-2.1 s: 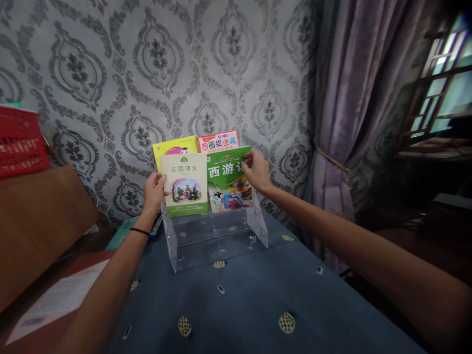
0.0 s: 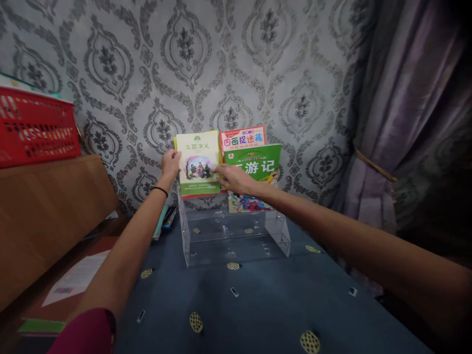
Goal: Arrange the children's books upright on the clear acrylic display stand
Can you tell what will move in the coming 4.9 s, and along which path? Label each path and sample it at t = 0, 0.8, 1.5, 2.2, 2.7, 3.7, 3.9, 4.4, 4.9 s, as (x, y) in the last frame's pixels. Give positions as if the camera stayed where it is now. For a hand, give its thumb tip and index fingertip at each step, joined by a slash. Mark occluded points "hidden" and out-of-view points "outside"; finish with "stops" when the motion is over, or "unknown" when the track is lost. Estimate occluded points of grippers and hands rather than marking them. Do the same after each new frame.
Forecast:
left hand: (180, 153)/(178, 158) (177, 159)/(176, 165) (179, 167)/(182, 166) (172, 151)/(179, 140) (173, 155)/(174, 138) (228, 173)/(228, 177) (228, 172)/(228, 177) stops
right hand: (218, 179)/(212, 175) (218, 185)/(213, 183) (216, 186)/(209, 181) (216, 188)/(209, 182) (233, 186)/(222, 184) (277, 174)/(271, 166) (278, 176)/(272, 169) (277, 159)/(272, 166) (277, 159)/(276, 170)

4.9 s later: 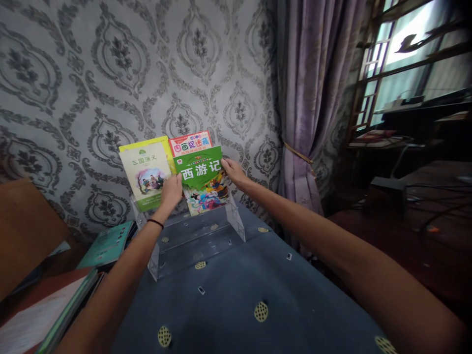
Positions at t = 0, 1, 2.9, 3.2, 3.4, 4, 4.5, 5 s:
cream and green Three Kingdoms book: (149, 177) (149, 177) (142, 155) (140, 146) (147, 149) (174, 160) (175, 192) (178, 196)
left hand: (180, 174)/(182, 184) (177, 178)/(178, 182) (119, 137)/(117, 148) (109, 129)/(112, 138) (119, 132)/(119, 142) (163, 157)/(158, 167) (178, 166)/(174, 174) (177, 180)/(179, 189)
right hand: (220, 159)/(222, 169) (214, 158)/(216, 163) (211, 149)/(211, 157) (211, 150)/(210, 157) stops

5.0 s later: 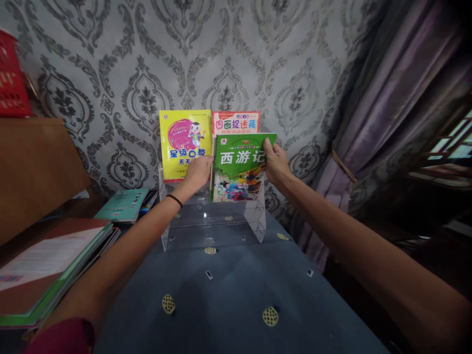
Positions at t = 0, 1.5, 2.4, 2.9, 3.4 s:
left hand: (213, 158)/(212, 170) (223, 144)/(228, 137) (222, 143)/(213, 148) (217, 148)/(222, 138) (219, 155)/(218, 157)
right hand: (265, 137)/(257, 143) (268, 126)/(261, 137) unknown

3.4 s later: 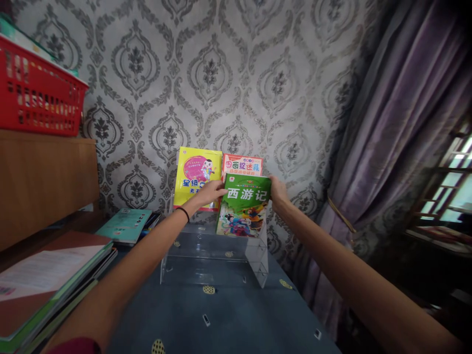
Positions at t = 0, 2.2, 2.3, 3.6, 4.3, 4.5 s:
orange-brown hidden pictures book: (38, 271) (38, 271) (38, 271) (39, 289) outside outside
left hand: (228, 190)/(226, 192) (204, 219)/(208, 208) (184, 237)/(189, 227) (8, 342)/(43, 301) outside (30, 349)/(53, 334)
right hand: (267, 175)/(267, 182) (274, 186)/(269, 192) (275, 201)/(275, 201) (170, 324)/(160, 331) outside outside

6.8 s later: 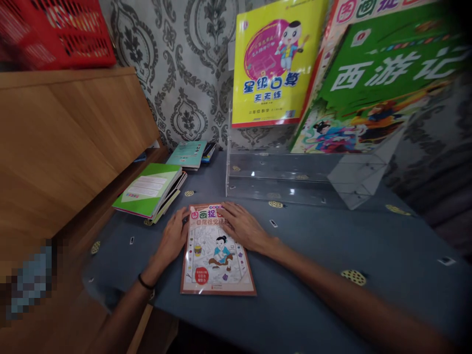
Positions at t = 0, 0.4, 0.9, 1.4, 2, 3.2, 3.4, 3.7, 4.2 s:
left hand: (189, 222)/(190, 209) (191, 216)/(192, 205) (191, 219)/(188, 203) (192, 220)/(190, 204) (209, 218)/(215, 205) (228, 266)/(245, 256) (205, 223)/(213, 214) (200, 220)/(208, 212) (201, 223)/(212, 214)
right hand: (221, 224)/(215, 211) (220, 224)/(215, 212) (194, 217)/(187, 213) (205, 219)/(201, 207) (240, 209)/(229, 201) (235, 215)/(228, 205) (226, 225)/(220, 215) (199, 259)/(189, 254) (205, 291)/(189, 301)

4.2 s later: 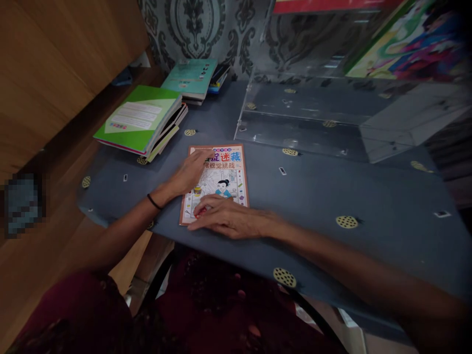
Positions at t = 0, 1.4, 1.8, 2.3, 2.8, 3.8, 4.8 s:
orange-brown hidden pictures book: (215, 187) (229, 184) (229, 100) (228, 191) (228, 196) (229, 198) (226, 195)
left hand: (204, 164)/(216, 156) (215, 176)/(212, 174) (189, 152)/(200, 136) (199, 210)/(217, 200) (215, 256)/(225, 233) (205, 211)/(209, 209) (195, 183)/(192, 186)
right hand: (205, 224)/(189, 231) (253, 234)/(239, 234) (281, 222)/(253, 223) (368, 302)/(267, 289) (178, 230)/(165, 213) (188, 179)/(186, 160) (249, 194)/(252, 167)

